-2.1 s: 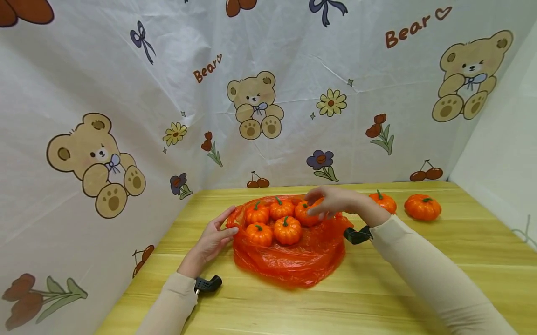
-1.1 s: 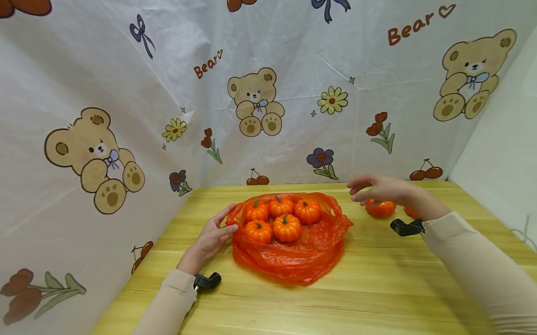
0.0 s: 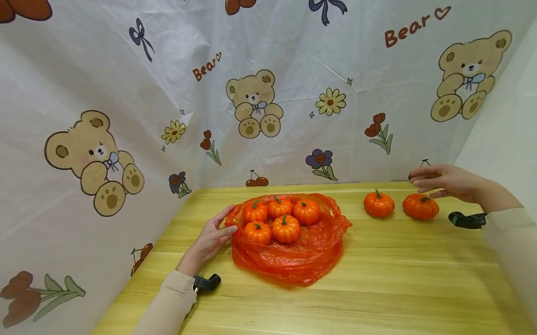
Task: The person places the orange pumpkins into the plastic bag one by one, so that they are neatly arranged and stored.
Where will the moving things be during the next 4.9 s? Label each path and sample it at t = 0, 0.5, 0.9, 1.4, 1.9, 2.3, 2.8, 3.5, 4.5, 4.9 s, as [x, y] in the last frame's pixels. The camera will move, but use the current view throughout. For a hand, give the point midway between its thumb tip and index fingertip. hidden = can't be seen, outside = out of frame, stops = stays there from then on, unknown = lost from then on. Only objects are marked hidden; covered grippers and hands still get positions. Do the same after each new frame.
small orange pumpkin: [420, 207] [420, 207] [420, 207] [420, 207] [422, 207] [423, 207] [420, 198] [408, 188] [375, 192] [359, 196]
right hand: [415, 180] [429, 188] [426, 193] [420, 200] [419, 201] [419, 201] [419, 193] [410, 183] [374, 187] [358, 194]

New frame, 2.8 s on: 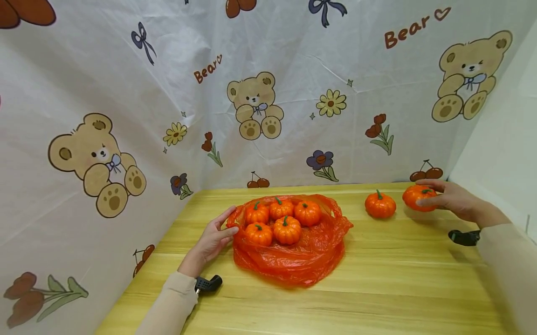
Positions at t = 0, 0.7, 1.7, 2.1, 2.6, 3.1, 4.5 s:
small orange pumpkin: [420, 198] [408, 189] [374, 193] [359, 197] [345, 203] [330, 212] [319, 228]
right hand: [420, 194] [411, 184] [375, 188] [358, 194] [343, 202] [329, 211] [320, 226]

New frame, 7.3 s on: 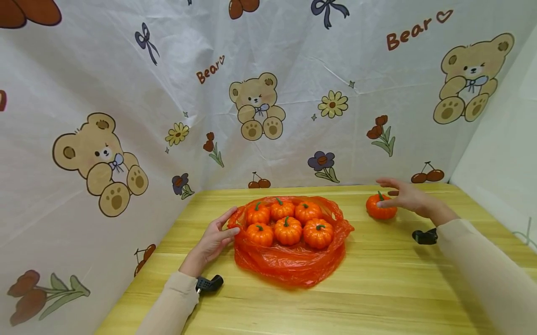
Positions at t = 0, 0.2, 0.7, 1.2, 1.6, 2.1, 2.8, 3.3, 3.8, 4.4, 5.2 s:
small orange pumpkin: [382, 207] [382, 207] [382, 206] [382, 205] [380, 201] [370, 198] [345, 199] [325, 203] [306, 216] [297, 233] [292, 249]
right hand: [381, 194] [381, 196] [382, 204] [383, 203] [380, 200] [373, 196] [347, 196] [325, 202] [307, 216] [298, 234] [295, 252]

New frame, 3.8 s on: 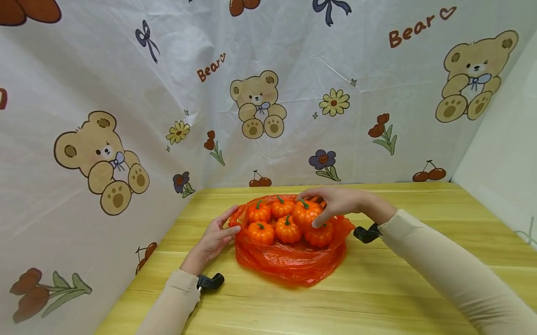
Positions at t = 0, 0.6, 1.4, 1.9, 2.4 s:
small orange pumpkin: [308, 215] [299, 231] [294, 248] stops
right hand: [308, 215] [299, 233] [297, 250] [296, 255] [300, 250]

